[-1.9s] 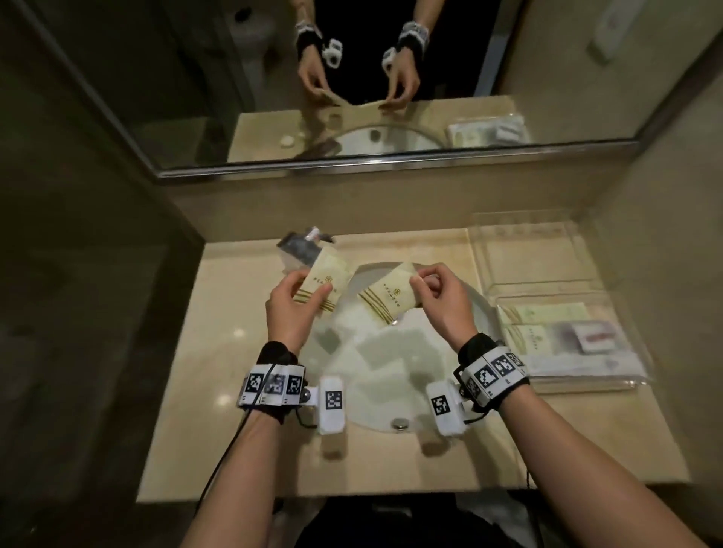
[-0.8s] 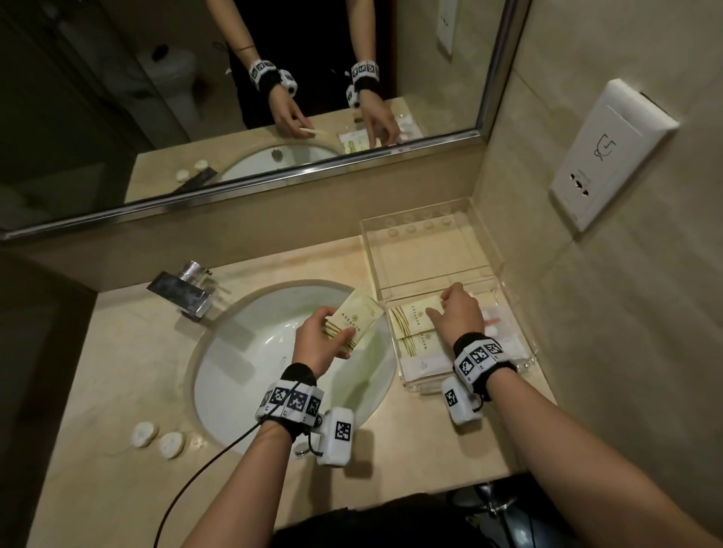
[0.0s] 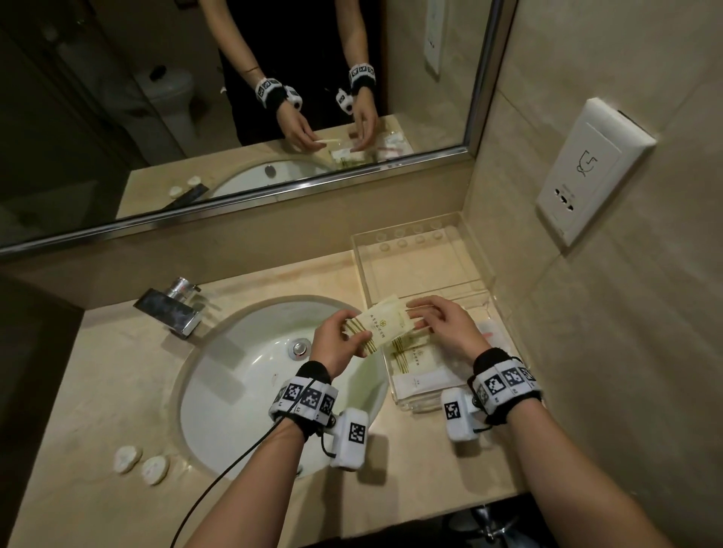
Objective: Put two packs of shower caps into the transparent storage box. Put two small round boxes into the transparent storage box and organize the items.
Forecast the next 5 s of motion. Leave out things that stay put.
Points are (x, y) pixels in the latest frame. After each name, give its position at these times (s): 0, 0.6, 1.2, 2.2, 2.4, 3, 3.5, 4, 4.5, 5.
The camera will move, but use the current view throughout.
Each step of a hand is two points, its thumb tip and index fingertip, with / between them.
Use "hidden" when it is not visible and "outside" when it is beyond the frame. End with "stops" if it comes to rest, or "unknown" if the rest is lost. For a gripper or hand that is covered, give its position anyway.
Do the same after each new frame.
pale yellow shower cap packet: (381, 324) (413, 328) (412, 329) (412, 329) (412, 329) (412, 329) (412, 329) (412, 329) hidden hidden
small round white box: (127, 459) (127, 459) (127, 459) (127, 459) (124, 455) (159, 428) (319, 350) (410, 323) (420, 322) (422, 321)
small round white box: (155, 469) (155, 469) (155, 469) (115, 476) (124, 474) (169, 417) (365, 347) (472, 317) (481, 309) (480, 304)
left hand: (370, 335)/(361, 323) (393, 344)/(405, 337) (367, 344)/(374, 338) (104, 493)/(94, 464) (121, 485)/(106, 450) (162, 433)/(142, 424) (334, 362)/(321, 345) (419, 329)/(413, 318) (428, 323)/(423, 313) (432, 322)/(427, 313)
right hand: (424, 315)/(410, 307) (421, 324)/(435, 321) (408, 317)/(422, 315) (140, 481)/(139, 457) (142, 493)/(139, 458) (177, 434)/(189, 402) (349, 353)/(367, 341) (467, 320)/(474, 316) (476, 311)/(482, 306) (489, 308)/(481, 301)

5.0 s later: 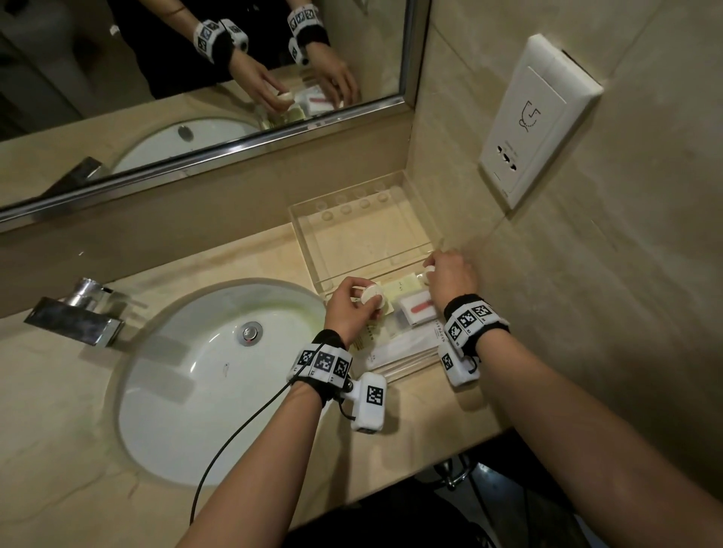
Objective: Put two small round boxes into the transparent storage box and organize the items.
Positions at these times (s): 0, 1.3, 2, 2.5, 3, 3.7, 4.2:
small round white box: (372, 296) (382, 286) (409, 280) (415, 280) (416, 281) (416, 281) hidden
left hand: (382, 298)/(375, 288) (380, 286)/(374, 277) (393, 277)/(397, 272) (409, 298)/(417, 276) (407, 300)/(421, 268) (400, 283)/(411, 273) (416, 282)/(410, 270)
right hand: (439, 272)/(430, 266) (424, 279)/(427, 268) (415, 276)/(418, 274) (432, 284)/(435, 271) stops

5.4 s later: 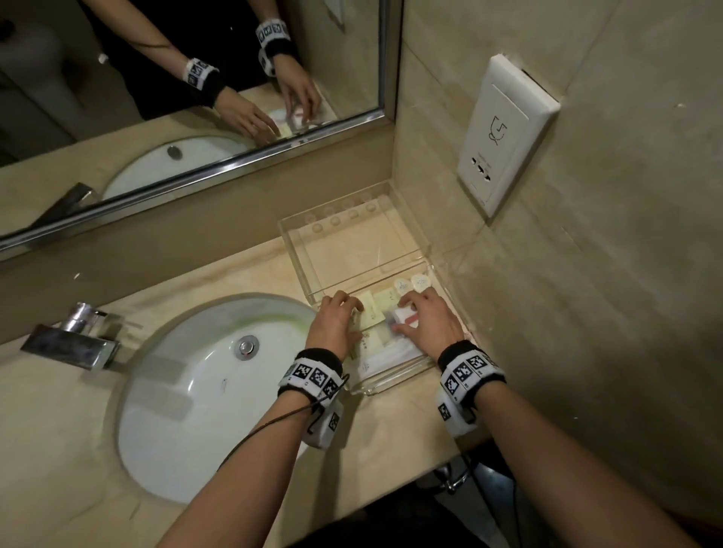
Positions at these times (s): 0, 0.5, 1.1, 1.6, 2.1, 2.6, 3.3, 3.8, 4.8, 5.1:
pale yellow shower cap packet: (366, 307) (353, 312) stops
left hand: (358, 337)/(361, 311) (373, 353)/(373, 341) (369, 376)/(369, 357) (357, 352)/(360, 322) (319, 355)/(320, 353) (355, 390)/(338, 395) (349, 393)/(339, 389) (331, 356)/(319, 359) (369, 355)/(362, 333) (361, 348)/(365, 340)
right hand: (394, 327)/(401, 309) (413, 325)/(415, 319) (412, 359)/(410, 347) (385, 339)/(382, 325) (391, 326)/(394, 324) (421, 357)/(444, 356) (366, 349)/(368, 341) (349, 333)/(343, 318) (389, 338)/(388, 312) (392, 340)/(389, 316)

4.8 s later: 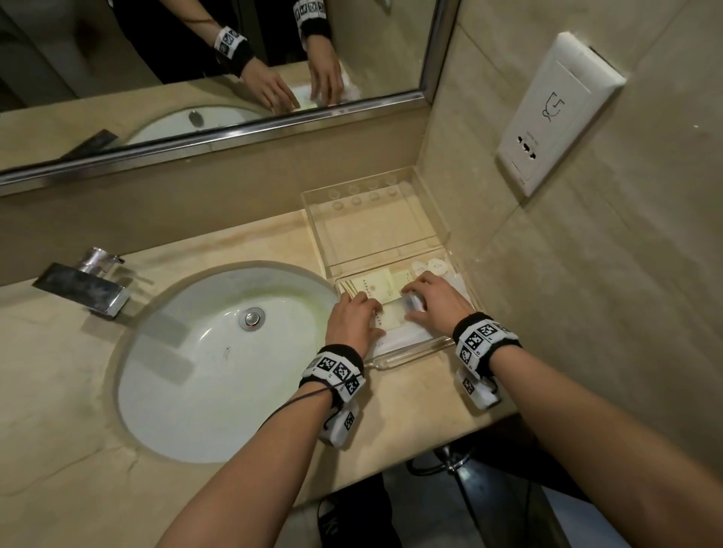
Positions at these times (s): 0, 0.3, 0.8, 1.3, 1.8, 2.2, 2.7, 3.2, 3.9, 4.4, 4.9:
left hand: (385, 329)/(379, 308) (378, 321)/(383, 315) (375, 321)/(378, 318) (367, 307)/(381, 288) (369, 307)/(382, 291) (367, 307)/(381, 290) (396, 325)/(396, 320) (431, 286)/(419, 265) (384, 290)/(381, 282) (365, 356)/(357, 353) (359, 352)/(345, 330)
right hand: (405, 315)/(405, 291) (408, 317)/(406, 294) (408, 317)/(406, 294) (408, 310)/(403, 290) (423, 287)/(418, 265) (424, 299)/(412, 280) (439, 288)/(439, 275) (443, 297)/(434, 264) (458, 297)/(457, 286) (443, 338)/(445, 347) (441, 330)/(450, 329)

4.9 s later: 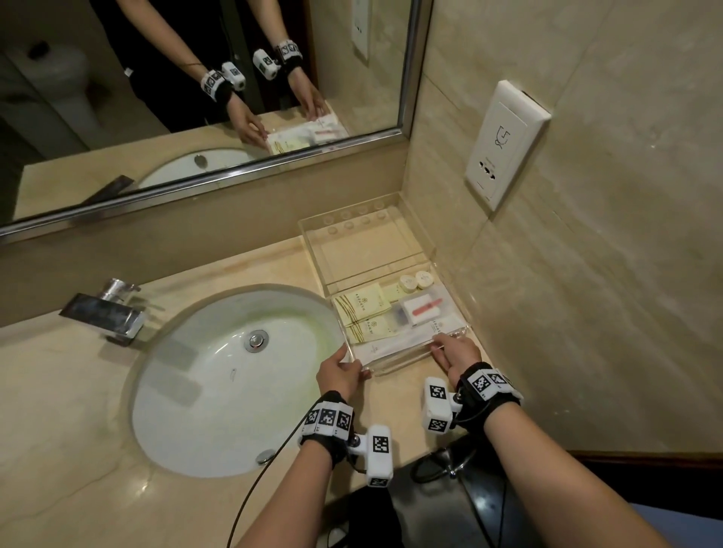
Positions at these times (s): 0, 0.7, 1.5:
transparent storage box drawer: (399, 319) (390, 294) (380, 276)
left hand: (357, 361)/(344, 343) (348, 333)/(337, 317) (341, 296)/(333, 307)
right hand: (432, 338)/(441, 337) (422, 312)/(434, 309) (410, 281)/(420, 294)

